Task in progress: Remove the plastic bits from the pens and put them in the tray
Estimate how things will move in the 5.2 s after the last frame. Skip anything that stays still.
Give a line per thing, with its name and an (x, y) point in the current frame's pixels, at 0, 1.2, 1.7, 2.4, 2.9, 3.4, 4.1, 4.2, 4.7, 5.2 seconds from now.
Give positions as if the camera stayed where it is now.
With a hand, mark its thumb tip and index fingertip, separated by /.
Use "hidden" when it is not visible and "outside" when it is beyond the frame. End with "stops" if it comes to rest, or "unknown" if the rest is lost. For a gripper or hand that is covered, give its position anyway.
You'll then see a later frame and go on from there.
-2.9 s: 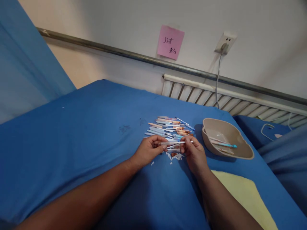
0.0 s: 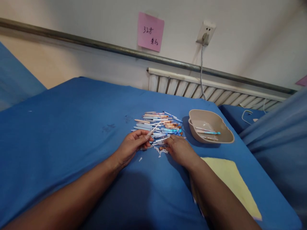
pale pink pen barrel: (152, 132) (153, 137) (154, 138) (157, 141) (158, 141) (161, 139) (158, 136) (161, 137) stops
left hand: (151, 137)/(151, 136) (154, 142)/(154, 138) (154, 143)/(155, 140) (154, 144)/(156, 143) (154, 144)/(155, 144) (153, 138)/(154, 133) (153, 140)/(151, 132) (151, 135)/(152, 132) (152, 142)/(151, 139) (151, 137)/(152, 133)
right hand: (168, 148)/(166, 145) (179, 129)/(179, 132) (176, 131)/(177, 134) (165, 143)/(166, 140) (165, 143)/(166, 142) (165, 141)/(165, 140) stops

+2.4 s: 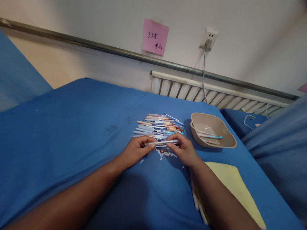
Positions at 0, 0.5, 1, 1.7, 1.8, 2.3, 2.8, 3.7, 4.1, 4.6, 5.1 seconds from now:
pale pink pen barrel: (159, 142) (160, 143) (164, 141) (161, 138) (165, 139) (163, 140) (163, 140) (160, 144) (203, 130) (203, 131) (210, 139)
left hand: (156, 146)/(158, 145) (156, 146)/(158, 146) (155, 140)/(156, 134) (155, 141)/(153, 133) (154, 137)/(154, 134) (155, 144)/(154, 140) (154, 139)/(154, 135) (157, 147)/(157, 139) (155, 142)/(154, 140) (153, 139)/(152, 138) (148, 136)/(147, 136)
right hand: (168, 145)/(169, 142) (167, 145)/(168, 144) (167, 144)/(167, 142) (166, 141)/(167, 141) (166, 141)/(166, 141) (166, 143)/(166, 142) (166, 143)/(165, 142) (165, 148)/(161, 145) (213, 134)/(211, 133) (208, 131)/(207, 132) (166, 140)/(165, 143)

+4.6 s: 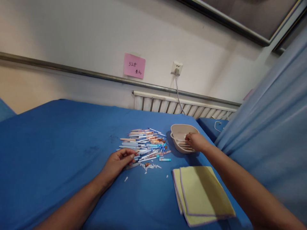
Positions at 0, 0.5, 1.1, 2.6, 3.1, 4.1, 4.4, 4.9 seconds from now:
translucent lilac pen barrel: hidden hidden (133, 165) (129, 157) (129, 154) (133, 156) (138, 161) (140, 166)
thin white pen refill: hidden hidden (148, 163) (152, 153) (153, 151) (156, 153) stops
left hand: (138, 155)/(136, 155) (132, 153)/(131, 154) (134, 167)/(134, 167) (136, 159)/(135, 158) (135, 157)/(135, 154) (135, 157)/(132, 156) (137, 165)/(142, 161) (140, 166)/(143, 166)
right hand: (187, 141)/(186, 142) (151, 154)/(150, 158) (154, 163)/(153, 162) (157, 146)/(159, 149) (159, 145)/(160, 148) (160, 145)/(162, 149) stops

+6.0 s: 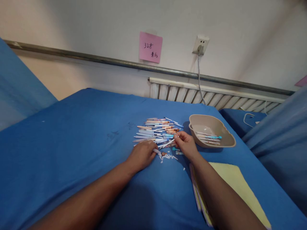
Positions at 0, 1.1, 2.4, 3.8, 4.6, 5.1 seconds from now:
translucent lilac pen barrel: (156, 151) (150, 145) (145, 143) (139, 138) (140, 140) (144, 141)
thin white pen refill: (169, 142) (165, 141) (157, 152) (161, 144) stops
left hand: (155, 152)/(158, 152) (152, 146)/(156, 145) (152, 145)/(154, 140) (146, 138)/(144, 139) (147, 139)/(145, 141) (151, 142)/(149, 143)
right hand: (174, 135)/(175, 139) (173, 137)/(173, 140) (157, 153)/(158, 156) (163, 146)/(164, 148) (163, 146)/(163, 148) (166, 144)/(164, 146)

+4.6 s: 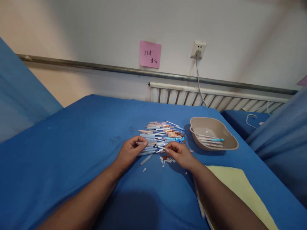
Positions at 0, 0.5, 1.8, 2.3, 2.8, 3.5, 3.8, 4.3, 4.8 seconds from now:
translucent lilac pen barrel: (141, 144) (146, 145) (147, 148) (147, 147) (144, 144) (146, 146) (146, 146) (146, 144) (145, 144)
left hand: (148, 143)/(147, 145) (152, 145)/(150, 147) (154, 149)/(152, 149) (153, 147)/(153, 143) (151, 144)/(150, 144) (153, 146)/(152, 146) (153, 147)/(152, 146) (152, 146)/(150, 143) (152, 146)/(151, 144)
right hand: (164, 150)/(165, 152) (168, 148)/(166, 150) (166, 149)/(164, 149) (167, 146)/(166, 146) stops

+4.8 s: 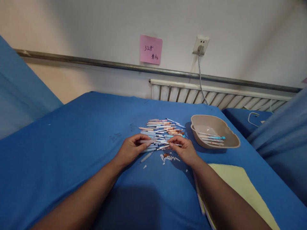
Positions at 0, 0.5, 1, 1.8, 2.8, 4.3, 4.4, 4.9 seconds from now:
translucent lilac pen barrel: (145, 141) (147, 143) (156, 152) (160, 148) (152, 145) (158, 147) (158, 148) (158, 150)
thin white pen refill: (166, 143) (167, 144) (163, 150) hidden hidden hidden hidden hidden
left hand: (152, 143)/(151, 141) (151, 144)/(152, 143) (160, 154)/(159, 156) (159, 153)/(161, 153) (155, 145)/(157, 144) (157, 150)/(159, 149) (158, 151)/(160, 149) (159, 153)/(161, 150)
right hand: (169, 144)/(168, 144) (170, 144)/(168, 145) (164, 147)/(162, 147) (175, 137)/(174, 137) (185, 148)/(182, 146) (173, 142)/(174, 145) (173, 144)/(173, 146) (166, 154)/(165, 153)

